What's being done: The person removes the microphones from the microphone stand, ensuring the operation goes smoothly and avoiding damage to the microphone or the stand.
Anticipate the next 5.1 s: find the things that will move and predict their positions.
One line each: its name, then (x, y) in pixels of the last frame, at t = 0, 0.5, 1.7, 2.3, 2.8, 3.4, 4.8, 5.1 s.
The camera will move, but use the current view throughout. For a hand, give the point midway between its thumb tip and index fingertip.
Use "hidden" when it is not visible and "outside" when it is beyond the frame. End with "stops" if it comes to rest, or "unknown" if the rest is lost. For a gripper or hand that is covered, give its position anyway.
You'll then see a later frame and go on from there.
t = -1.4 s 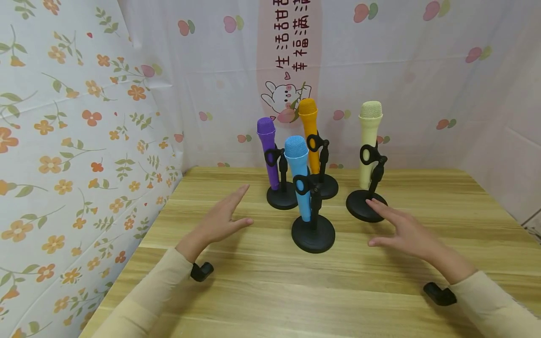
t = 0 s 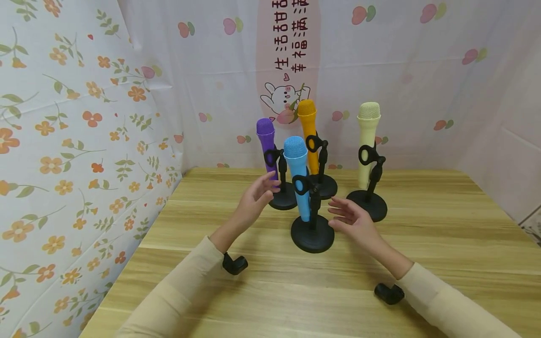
left hand: (277, 182) (285, 172) (301, 166) (303, 166) (303, 165) (303, 166) (302, 162) (301, 161)
right hand: (334, 211) (326, 206) (317, 202) stops

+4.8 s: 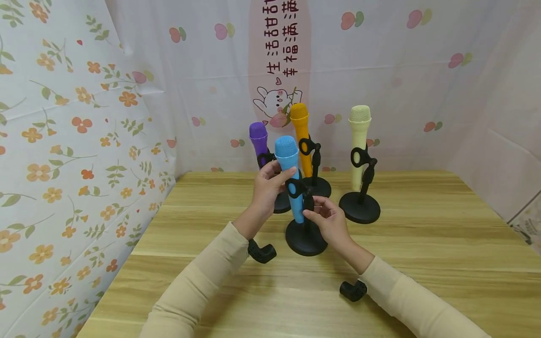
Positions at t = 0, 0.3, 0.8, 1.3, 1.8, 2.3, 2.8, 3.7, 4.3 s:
blue toy microphone: (292, 177) (291, 176) (291, 174) (289, 172) (288, 168) (286, 164) (284, 160) (280, 156) (278, 154)
left hand: (294, 165) (294, 163) (292, 161) (291, 159) (289, 153) (286, 148) (283, 145) (277, 139) (273, 136)

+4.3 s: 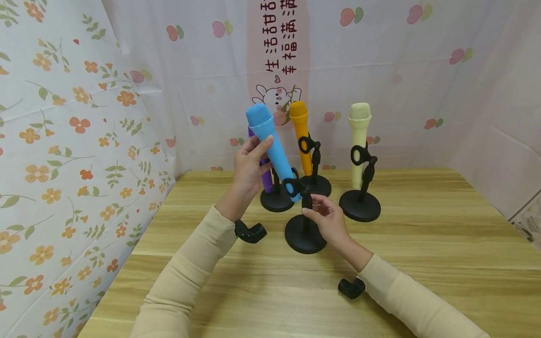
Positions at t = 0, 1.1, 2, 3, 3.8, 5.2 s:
blue toy microphone: (277, 153) (269, 144) (269, 139) (264, 133) (249, 132) (239, 168)
left hand: (272, 135) (263, 125) (264, 119) (256, 112) (238, 113) (235, 147)

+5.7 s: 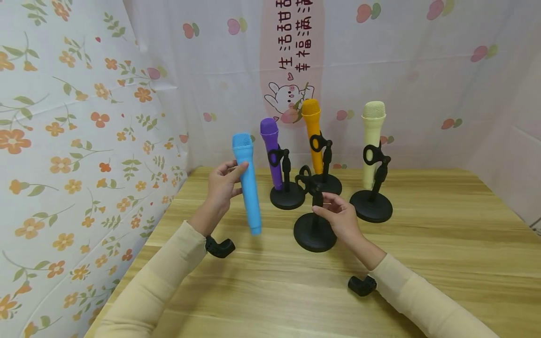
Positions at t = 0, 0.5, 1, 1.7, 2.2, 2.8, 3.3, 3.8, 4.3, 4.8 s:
blue toy microphone: (248, 183) (241, 198) (232, 210) (216, 225) (202, 236) (187, 248) (177, 253) (173, 257) stops
black microphone stand: (316, 215) (316, 215) (316, 213) (306, 205) (289, 199) (267, 193) (258, 188) (250, 184) (245, 182) (241, 182)
left hand: (247, 162) (241, 176) (235, 188) (221, 201) (207, 213) (196, 223) (184, 226) (181, 231) stops
right hand: (319, 201) (319, 201) (319, 200) (309, 192) (290, 188) (267, 181) (257, 177) (248, 172) (244, 170) (240, 170)

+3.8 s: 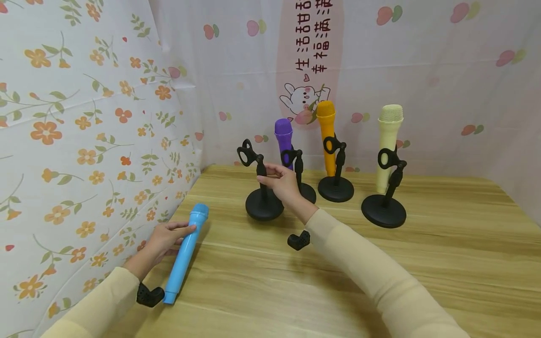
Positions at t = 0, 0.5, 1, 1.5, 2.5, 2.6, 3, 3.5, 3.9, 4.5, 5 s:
blue toy microphone: (186, 251) (187, 252) (187, 254) (189, 255) (192, 255) (192, 254) (192, 257) (194, 258) (194, 258) (192, 262) (192, 262)

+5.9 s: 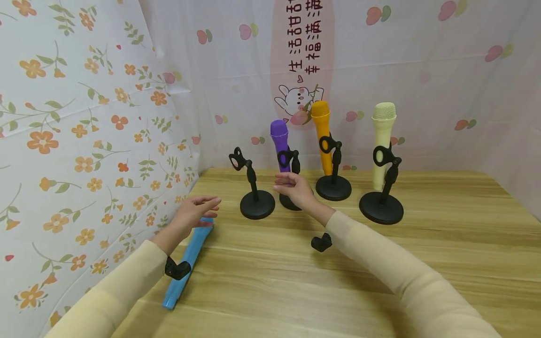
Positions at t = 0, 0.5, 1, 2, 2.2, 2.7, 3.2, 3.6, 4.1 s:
black microphone stand: (296, 170) (296, 170) (296, 170) (296, 170) (296, 170) (296, 170) (297, 182) stops
left hand: (221, 199) (242, 193) (261, 182) (279, 151) (279, 147) (280, 143) (281, 140) (285, 142) (286, 143)
right hand: (277, 182) (291, 180) (302, 176) (303, 170) (302, 168) (300, 166) stops

